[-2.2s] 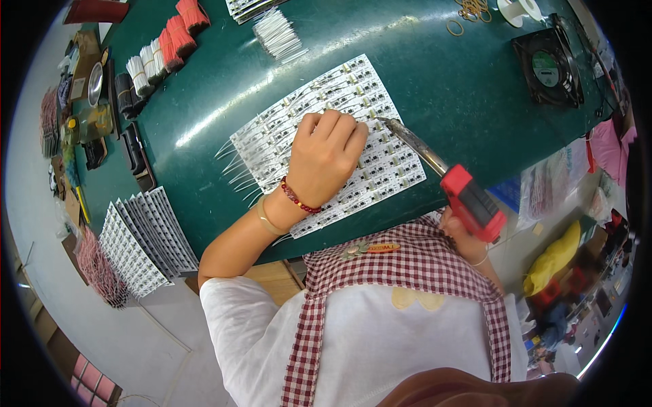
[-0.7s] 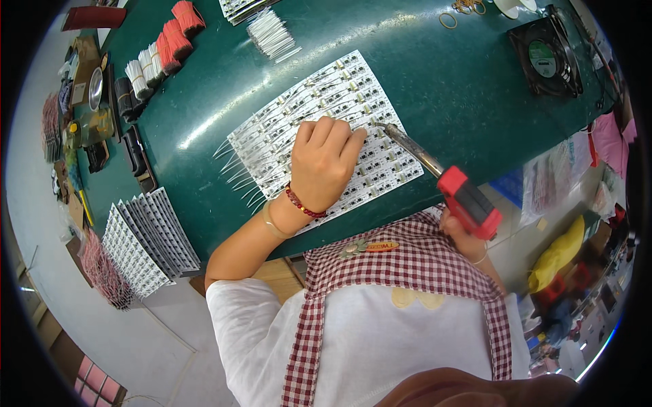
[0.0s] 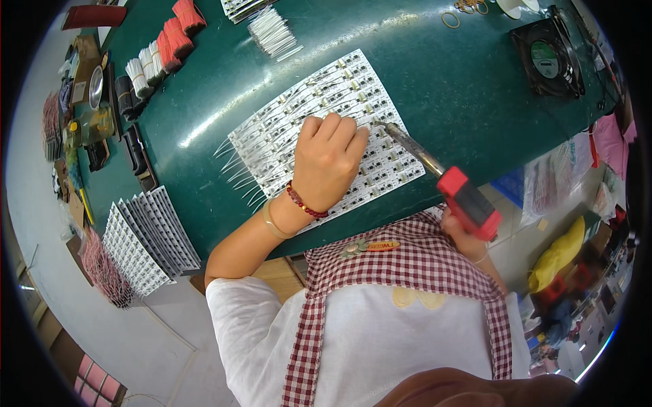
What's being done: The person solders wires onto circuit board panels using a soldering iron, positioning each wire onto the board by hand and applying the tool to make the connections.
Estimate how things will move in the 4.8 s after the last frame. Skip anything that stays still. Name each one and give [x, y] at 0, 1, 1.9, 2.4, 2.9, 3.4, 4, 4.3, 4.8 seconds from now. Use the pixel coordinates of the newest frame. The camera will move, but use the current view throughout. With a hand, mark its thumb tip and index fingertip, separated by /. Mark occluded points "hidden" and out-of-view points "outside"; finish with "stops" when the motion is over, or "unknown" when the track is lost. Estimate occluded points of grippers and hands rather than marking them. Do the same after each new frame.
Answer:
red soldering gun: [452, 182] [459, 187] [457, 191] [457, 193] [456, 198] [458, 198] [453, 202] [459, 204] [460, 206]
left hand: [352, 142]/[366, 132] [352, 146]/[367, 138] [356, 152]/[372, 140] [356, 154]/[371, 144] [360, 156]/[373, 149] [359, 157]/[371, 150] [364, 164]/[373, 153] [364, 163]/[377, 152] [365, 168]/[380, 159]
right hand: [440, 220]/[443, 207] [442, 224]/[447, 212] [445, 226]/[447, 216] [444, 228]/[448, 216] [448, 232]/[449, 224] [448, 231]/[450, 221] [444, 236]/[448, 224] [448, 235]/[450, 225] [450, 239]/[451, 230]

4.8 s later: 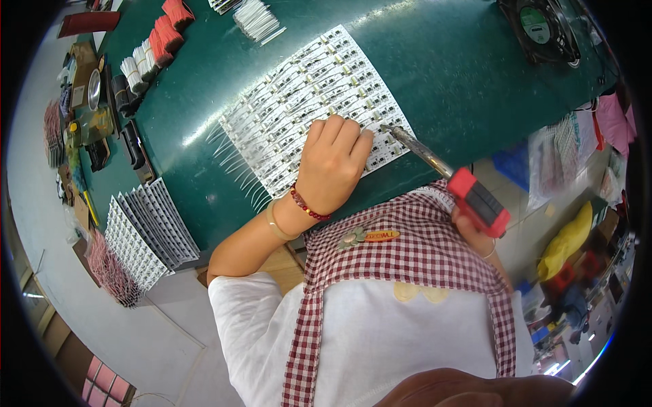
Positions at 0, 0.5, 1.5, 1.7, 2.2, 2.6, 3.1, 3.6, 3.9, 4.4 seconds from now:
red soldering gun: [461, 183] [460, 183] [494, 167] [496, 166] [501, 168] [500, 170] [499, 169] [499, 169] [498, 169] [504, 175]
left hand: [356, 145]/[371, 134] [360, 150]/[364, 139] [294, 69]/[295, 60] [270, 40]/[265, 34] [272, 37]/[272, 32] [270, 32]/[265, 29] [267, 33]/[265, 32] [268, 35]/[265, 31] [266, 34]/[268, 32] [310, 80]/[317, 75]
right hand: [452, 218]/[453, 209] [451, 217]/[454, 206] [483, 207]/[471, 200] [485, 204]/[473, 204] [488, 205]/[483, 175] [488, 208]/[481, 179] [485, 209]/[480, 179] [486, 207]/[481, 178] [486, 206]/[482, 177] [492, 214]/[486, 182]

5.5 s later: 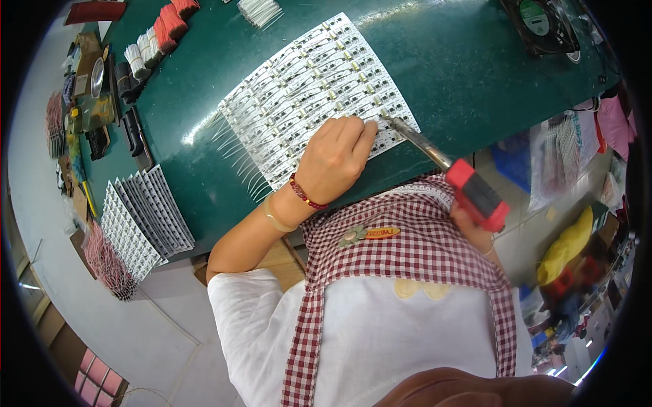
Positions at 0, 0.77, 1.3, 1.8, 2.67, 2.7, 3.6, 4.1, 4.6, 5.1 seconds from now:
red soldering gun: [459, 174] [476, 174] [465, 183] [464, 182] [466, 188] [466, 188] [470, 191] [459, 188] [470, 192] [468, 192]
left hand: [361, 143]/[374, 125] [361, 142]/[375, 124] [360, 144]/[376, 128] [361, 145]/[377, 131] [366, 148]/[381, 137] [366, 148]/[381, 136] [362, 152]/[379, 140] [367, 156]/[376, 139] stops
right hand: [450, 213]/[453, 204] [461, 219]/[457, 209] [453, 217]/[455, 210] [452, 217]/[453, 210] [455, 223]/[454, 216] [454, 223]/[454, 215] [459, 225]/[458, 221] [451, 222]/[453, 213] [458, 227]/[458, 221] [457, 226]/[458, 219]

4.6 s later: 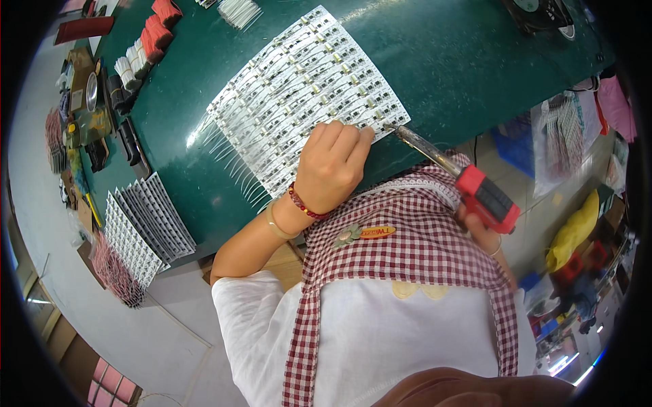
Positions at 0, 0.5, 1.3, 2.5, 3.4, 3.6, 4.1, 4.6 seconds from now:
red soldering gun: [470, 180] [468, 180] [468, 185] [488, 169] [451, 97] [435, 94] [430, 93] [401, 89]
left hand: [358, 147]/[367, 130] [361, 151]/[368, 132] [363, 155]/[373, 135] [350, 125]/[351, 122] [393, 135]/[390, 136] [405, 134]/[392, 136] [399, 141]/[386, 140] [382, 138]/[375, 139]
right hand: [459, 217]/[459, 211] [458, 217]/[459, 209] [459, 219]/[458, 212] [479, 208]/[473, 185] [429, 160]/[444, 118] [424, 150]/[444, 109] [420, 154]/[439, 106] [397, 151]/[413, 102]

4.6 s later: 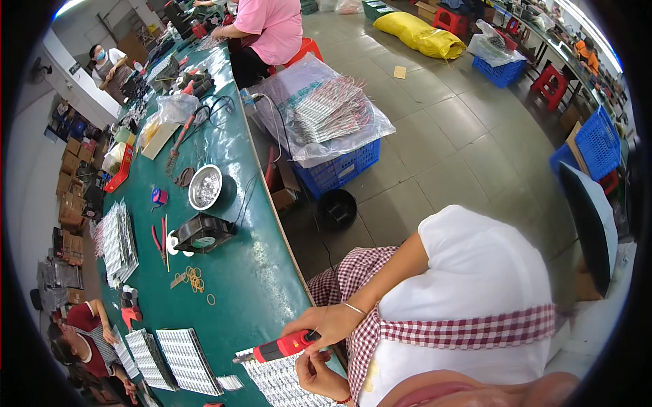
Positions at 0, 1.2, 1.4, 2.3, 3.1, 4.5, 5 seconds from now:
red soldering gun: [273, 349] [286, 329] [284, 309] [257, 269] [255, 266] [252, 305] [248, 287]
white circuit board panel with wires: [281, 380] [281, 380] [281, 380] [281, 380] [314, 388] outside outside
left hand: [310, 350]/[315, 350] [315, 344]/[313, 345] [317, 342]/[316, 343] [250, 383]/[245, 387] [352, 378]/[340, 377] outside outside
right hand: [309, 352]/[283, 339] [313, 338]/[294, 325] [321, 333]/[314, 325] [291, 296]/[273, 278] [286, 290]/[269, 276] [287, 318]/[269, 309] [281, 306]/[265, 293]

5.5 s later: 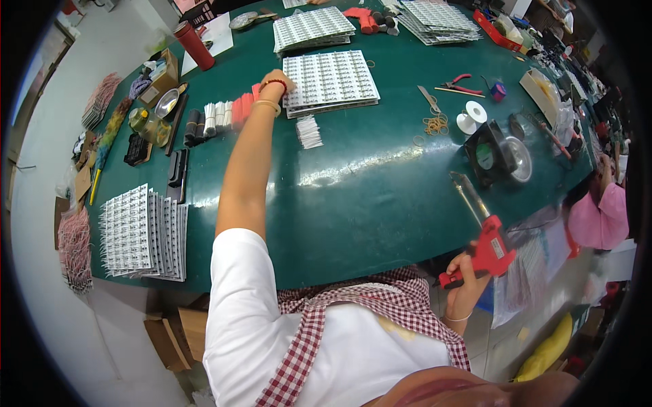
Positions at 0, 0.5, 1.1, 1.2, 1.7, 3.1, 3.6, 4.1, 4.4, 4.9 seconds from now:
red soldering gun: [490, 234] [484, 219] [440, 213] [440, 213] [440, 204] [400, 220] [407, 221] [392, 219] [406, 217] [397, 227]
white circuit board panel: [328, 78] [353, 173] [368, 209] [368, 209] [366, 208] [369, 200] stops
small bunch of white wires: hidden hidden hidden hidden [309, 127] [374, 256] [379, 253] [372, 249] [375, 250] [377, 256]
left hand: [295, 83]/[281, 82] [319, 196]/[316, 178] [312, 146]/[308, 139] [312, 140]/[309, 134] [315, 135]/[313, 135] [371, 261]/[366, 259] [373, 256]/[373, 257] [368, 251]/[370, 248] [370, 250]/[372, 247] [371, 259]/[373, 255]
right hand: [466, 255]/[475, 241] [460, 245]/[465, 226] [423, 237]/[422, 218] [422, 237]/[421, 218] [424, 230]/[422, 211] [372, 261]/[386, 248] [381, 259]/[392, 247] [375, 253]/[391, 234] [381, 254]/[387, 247] [378, 262]/[392, 243]

